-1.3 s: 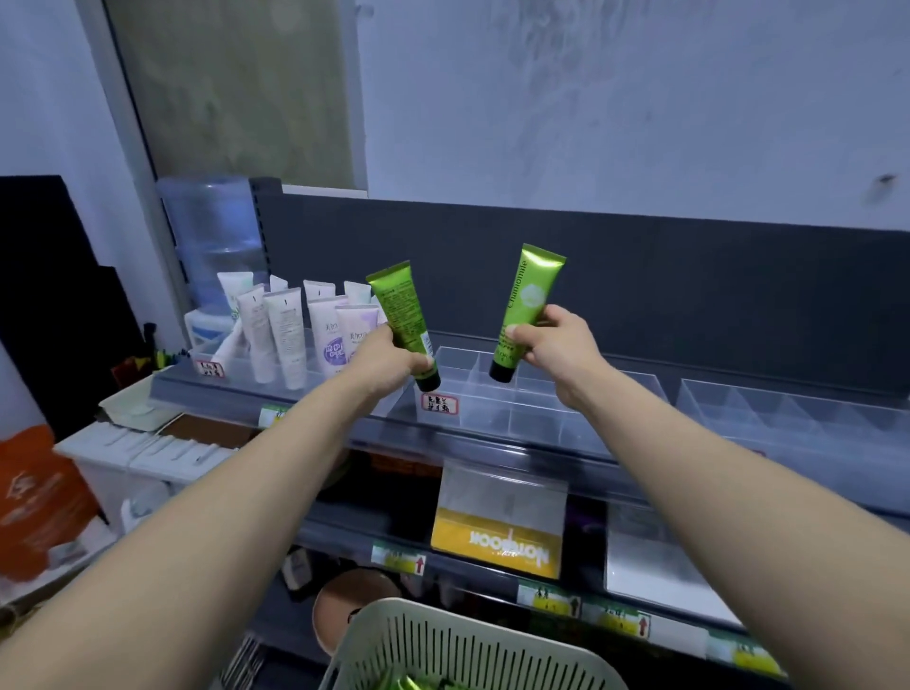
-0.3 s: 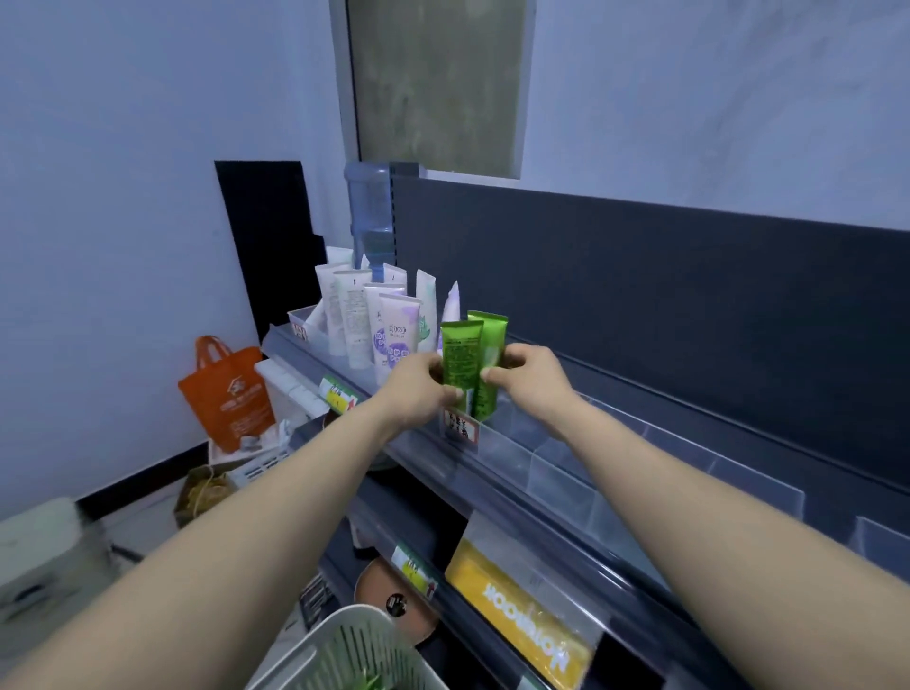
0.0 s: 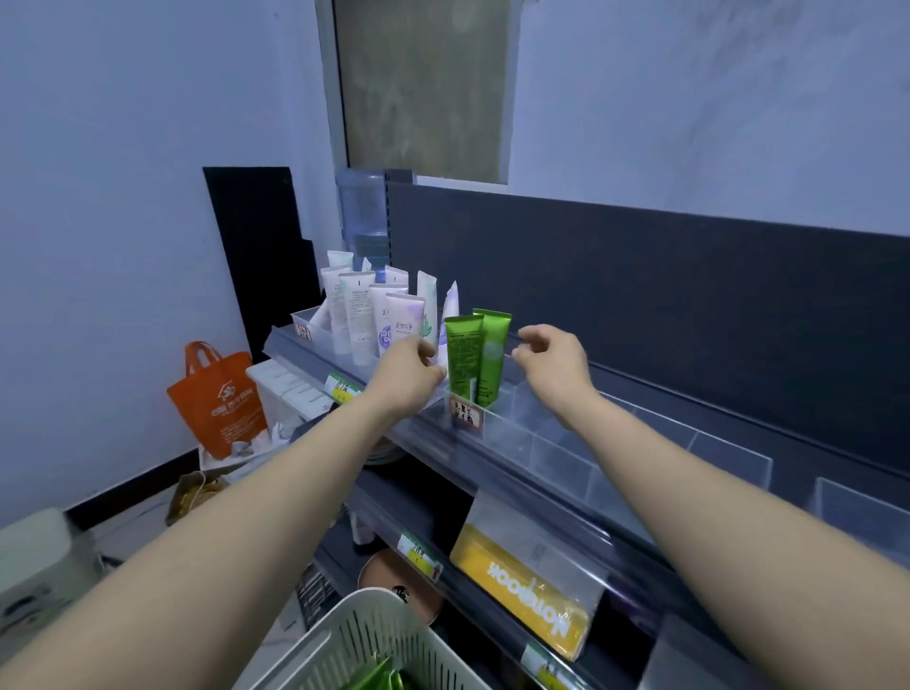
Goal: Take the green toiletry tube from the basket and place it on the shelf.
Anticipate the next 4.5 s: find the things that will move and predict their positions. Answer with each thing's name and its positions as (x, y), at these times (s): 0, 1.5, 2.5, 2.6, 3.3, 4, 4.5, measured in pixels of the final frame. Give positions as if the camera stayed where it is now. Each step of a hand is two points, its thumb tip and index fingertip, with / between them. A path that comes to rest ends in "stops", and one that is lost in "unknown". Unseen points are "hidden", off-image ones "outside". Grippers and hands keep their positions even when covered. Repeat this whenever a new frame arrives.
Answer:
green tube with black cap: hidden hidden (443, 415) (456, 357) (535, 296) (511, 344) (503, 328)
green tube with black cap: hidden outside (541, 350) (573, 316) (588, 283) (528, 325) (524, 338)
left hand: (440, 369)/(433, 353) outside (451, 417)/(444, 406) (467, 356)/(461, 335) (549, 288)/(530, 275) (499, 314)/(496, 317) (491, 266)/(510, 265)
right hand: (519, 348)/(518, 332) outside (531, 330)/(538, 352) (561, 295)/(566, 318) (585, 266)/(582, 274) (522, 317)/(526, 325) (554, 281)/(542, 273)

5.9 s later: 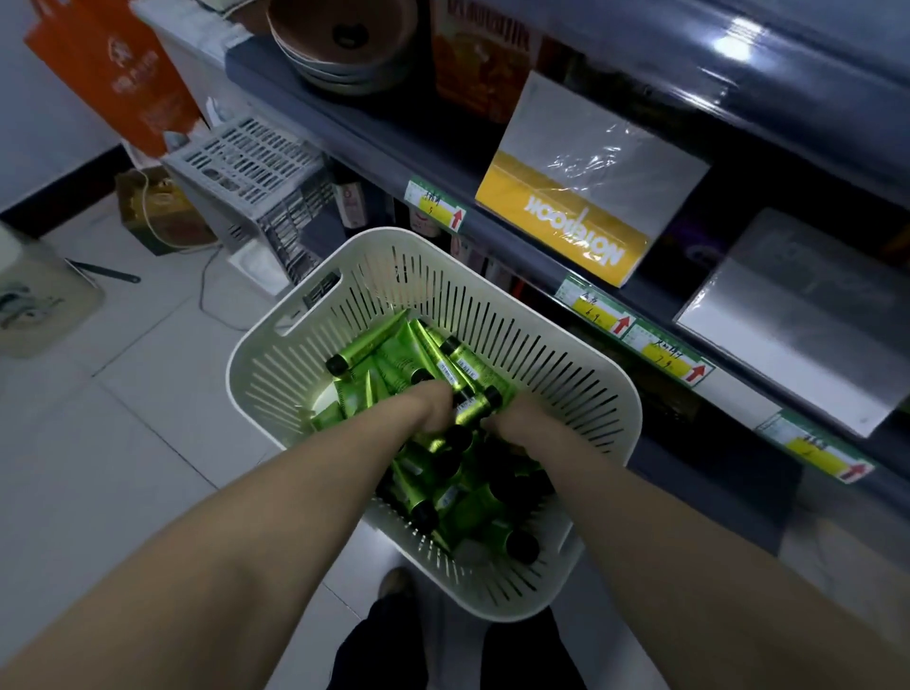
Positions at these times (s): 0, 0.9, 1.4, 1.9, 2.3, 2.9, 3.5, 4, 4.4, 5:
green tube with black cap: hidden (516, 369) outside hidden outside outside stops
green tube with black cap: hidden hidden hidden hidden hidden hidden hidden hidden (386, 408) (372, 122)
left hand: (446, 420)/(441, 417) (445, 388)/(438, 384) outside unknown
right hand: (481, 424)/(497, 424) (506, 375)/(510, 372) outside unknown

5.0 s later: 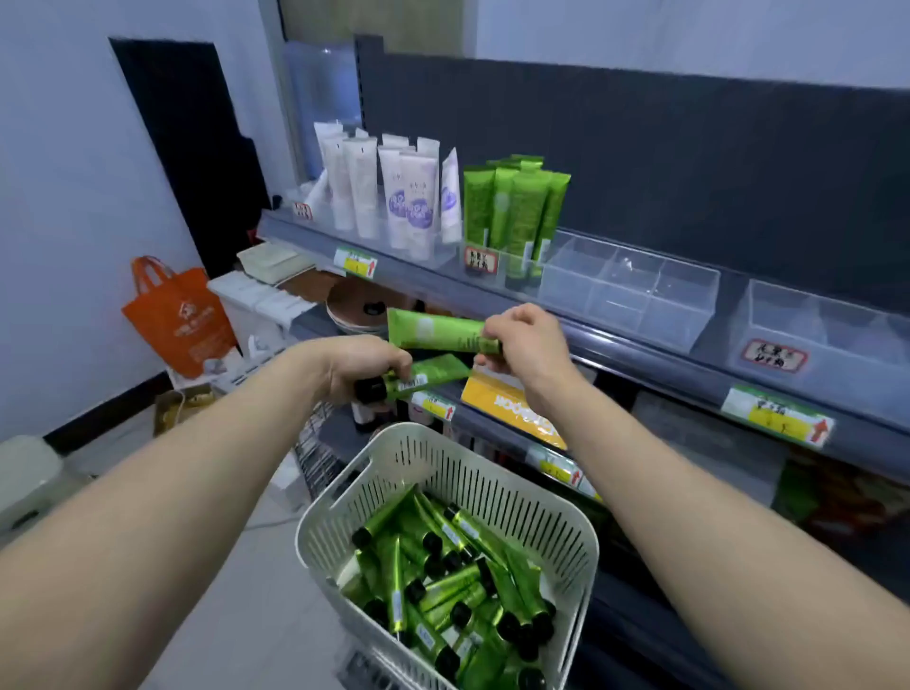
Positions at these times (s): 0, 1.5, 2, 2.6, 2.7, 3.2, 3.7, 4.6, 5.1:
green tube with black cap: (414, 378) (560, 173) (545, 163) hidden hidden hidden hidden hidden hidden
green tube with black cap: (442, 333) (602, 159) (567, 199) stops
green tube with black cap: hidden hidden hidden hidden hidden hidden hidden (423, 445) (570, 189)
green tube with black cap: hidden hidden hidden hidden hidden hidden hidden (492, 410) (674, 162)
left hand: (406, 381)/(405, 380) (583, 182)/(553, 174) (550, 143)/(562, 141) (488, 279)/(500, 275) (462, 350)/(472, 345) (410, 546)/(415, 543) (403, 568)/(383, 536) (432, 426)/(432, 421) (581, 180)/(578, 160)
right hand: (481, 329)/(497, 328) (584, 166)/(586, 160) (565, 193)/(559, 185) (520, 262)/(506, 249) (486, 345)/(473, 335) (471, 573)/(479, 572) (449, 630)/(453, 618) (512, 423)/(502, 417) (662, 169)/(657, 168)

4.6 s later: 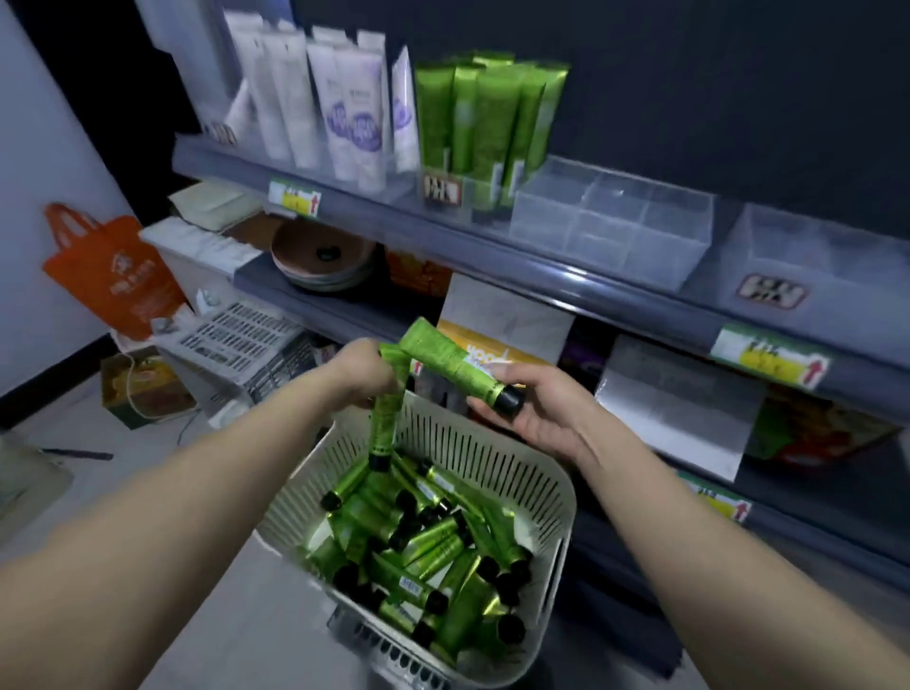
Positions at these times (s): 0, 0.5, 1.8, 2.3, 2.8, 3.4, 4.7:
green tube with black cap: (387, 407) (551, 79) (549, 164) stops
green tube with black cap: (459, 367) (673, 51) (572, 151) stops
left hand: (395, 386)/(396, 381) (561, 72)/(558, 40) (518, 84)/(505, 81) (415, 395)/(415, 392) (393, 492)/(387, 495) (400, 497)/(394, 501) (656, 103)/(651, 72)
right hand: (483, 380)/(472, 374) (662, 58)/(657, 54) (617, 82)/(620, 57) (453, 386)/(442, 380) (463, 525)/(473, 525) (476, 525)/(474, 532) (745, 48)/(744, 54)

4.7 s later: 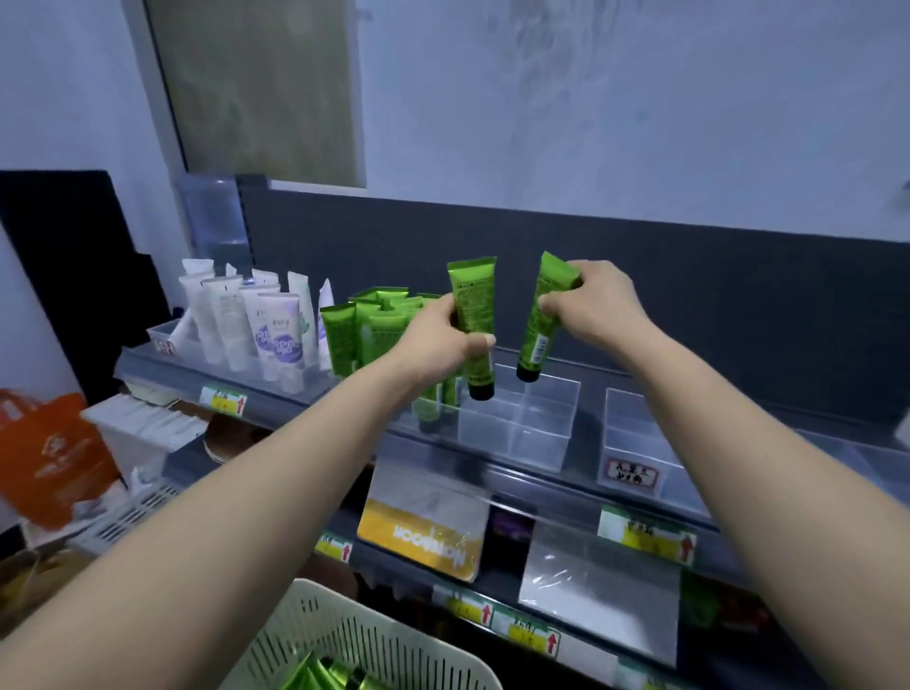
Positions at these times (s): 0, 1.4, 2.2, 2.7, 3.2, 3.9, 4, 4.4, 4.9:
green tube with black cap: (476, 326) (477, 407) stops
green tube with black cap: (543, 316) (506, 358) stops
green tube with black cap: hidden hidden hidden hidden hidden outside outside (457, 504) (524, 323)
green tube with black cap: hidden hidden hidden hidden outside (376, 634) (368, 573) (461, 339) (600, 312)
left hand: (495, 339)/(488, 318) (426, 369)/(430, 359) outside outside outside outside (338, 662)/(334, 683) (406, 542)/(428, 542) (540, 369)/(547, 348)
right hand: (550, 302)/(552, 305) (481, 300)/(460, 293) outside outside outside (358, 628)/(373, 633) (346, 573)/(362, 575) (446, 332)/(455, 342) (584, 305)/(590, 303)

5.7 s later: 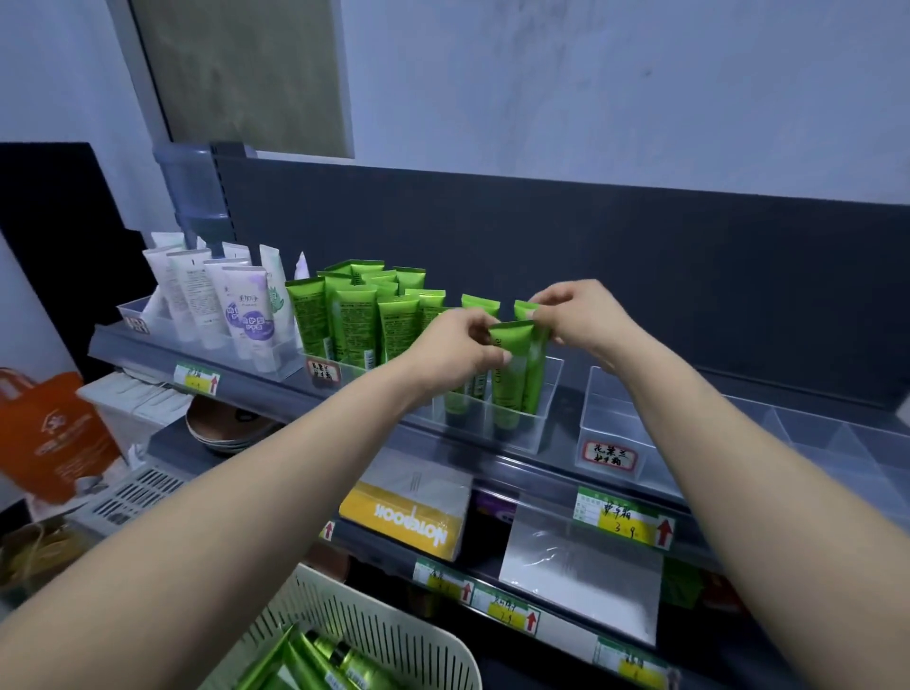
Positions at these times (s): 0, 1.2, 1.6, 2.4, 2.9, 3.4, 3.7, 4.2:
green tube with black cap: hidden hidden hidden outside outside (291, 590) (361, 409) (457, 199)
green tube with black cap: hidden hidden hidden outside outside (310, 496) (387, 258) (550, 181)
left hand: (508, 358)/(507, 343) outside outside outside outside (293, 572)/(288, 569) (360, 394)/(338, 394) (457, 182)/(450, 178)
right hand: (529, 318)/(525, 316) outside outside outside outside (328, 522)/(325, 514) (409, 295)/(401, 286) (525, 188)/(527, 191)

